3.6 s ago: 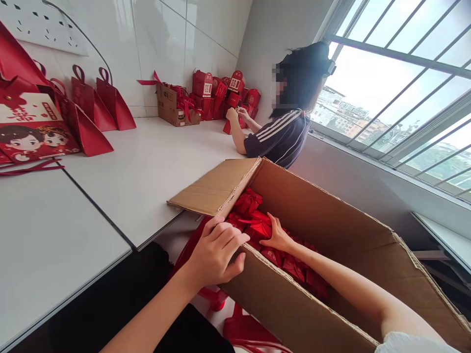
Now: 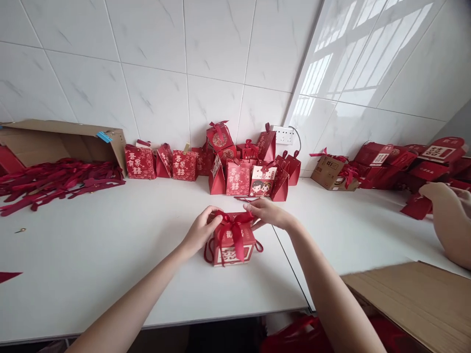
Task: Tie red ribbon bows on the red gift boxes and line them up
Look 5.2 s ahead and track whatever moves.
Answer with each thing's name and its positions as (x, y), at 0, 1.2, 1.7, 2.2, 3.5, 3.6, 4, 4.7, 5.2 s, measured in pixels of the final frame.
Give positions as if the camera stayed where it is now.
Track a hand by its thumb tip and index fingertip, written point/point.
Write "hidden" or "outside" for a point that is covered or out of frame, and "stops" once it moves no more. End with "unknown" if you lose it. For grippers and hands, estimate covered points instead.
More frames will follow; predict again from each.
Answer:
red gift box with ribbon bow and cream label: (233, 239) (227, 231) (227, 230) (232, 207) outside outside outside outside outside
left hand: (223, 216)/(223, 215) (213, 212)/(206, 224) (217, 208)/(212, 216) (236, 240)/(247, 249) outside outside outside outside outside
right hand: (239, 205)/(251, 218) (243, 218)/(252, 228) (236, 246)/(239, 198) (230, 236)/(267, 195) unknown

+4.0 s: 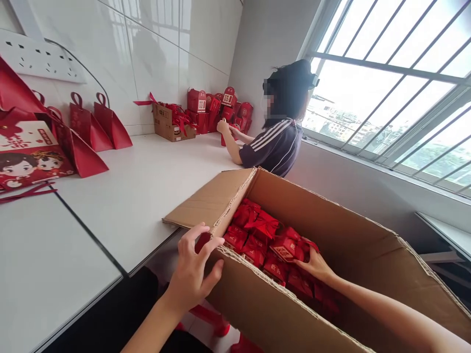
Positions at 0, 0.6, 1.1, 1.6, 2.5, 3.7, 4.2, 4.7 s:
red gift box with ribbon bow and cream label: (289, 247) (286, 242) (282, 242) (282, 247) (279, 245) hidden hidden hidden
left hand: (214, 256)/(222, 241) (215, 255)/(222, 240) (214, 256)/(223, 240) (214, 257)/(223, 240) (212, 258)/(223, 240) (19, 292)/(25, 294) unknown
right hand: (295, 255)/(300, 238) (282, 241)/(286, 218) (272, 232)/(269, 223) (277, 242)/(278, 246) (269, 229)/(266, 231) (20, 151)/(40, 148) unknown

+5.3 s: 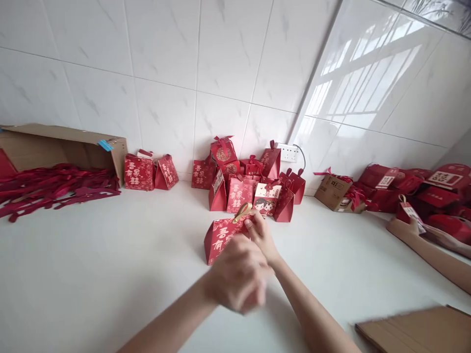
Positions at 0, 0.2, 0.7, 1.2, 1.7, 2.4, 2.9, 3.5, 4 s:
red floral gift box with gold strap: (224, 237) (231, 242) (230, 254) (242, 250) (243, 253) (243, 254) (243, 253) (243, 253) (261, 223)
left hand: (262, 279)/(271, 278) (211, 205)/(212, 202) (243, 227)/(231, 209) (237, 222)/(231, 223) (242, 226)/(249, 223) (240, 227)/(248, 219) (241, 227)/(248, 218) (241, 226)/(246, 217) (249, 236)/(236, 211)
right hand: (246, 219)/(243, 219) (251, 222)/(246, 211) (251, 221)/(240, 226) (252, 227)/(252, 232) (252, 231)/(250, 228) (251, 228)/(250, 230) (252, 229)/(251, 231) (252, 231)/(254, 219) (289, 212)/(288, 211)

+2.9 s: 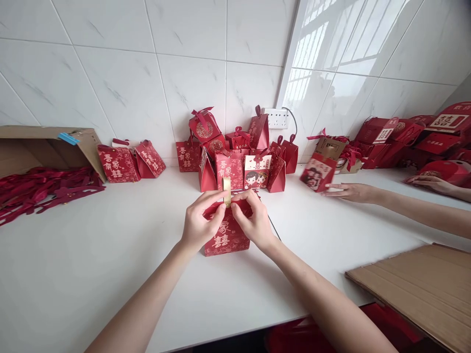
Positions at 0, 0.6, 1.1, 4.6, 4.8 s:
red floral gift box with gold strap: (226, 228) (227, 229) (247, 197) (242, 205) (240, 199)
left hand: (222, 204)/(230, 194) (223, 202)/(228, 192) (235, 211)/(220, 189) (234, 218)/(224, 214) (230, 214)/(223, 210)
right hand: (235, 203)/(234, 206) (235, 206)/(237, 193) (275, 181)/(274, 181) unknown

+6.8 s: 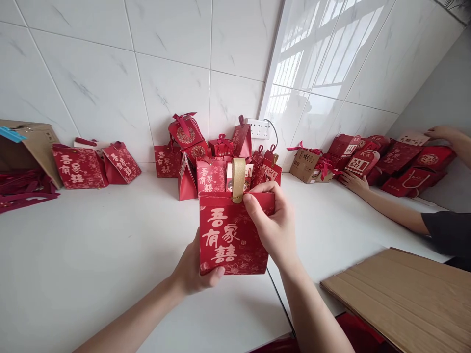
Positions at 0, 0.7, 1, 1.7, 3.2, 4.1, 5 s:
red floral gift box with gold strap: (234, 233) (235, 232) (235, 232) (235, 232) (197, 257) (198, 257) (200, 259)
left hand: (224, 264)/(221, 228) (226, 262)/(224, 234) (226, 261)/(224, 235) (226, 262)/(224, 235) (196, 215)/(203, 210) (196, 219)/(205, 204) (129, 322)/(157, 271)
right hand: (246, 195)/(251, 201) (254, 189)/(251, 195) (254, 189)/(251, 195) (252, 189)/(250, 195) (206, 219)/(215, 223) (207, 220)/(216, 222) (204, 222)/(214, 227)

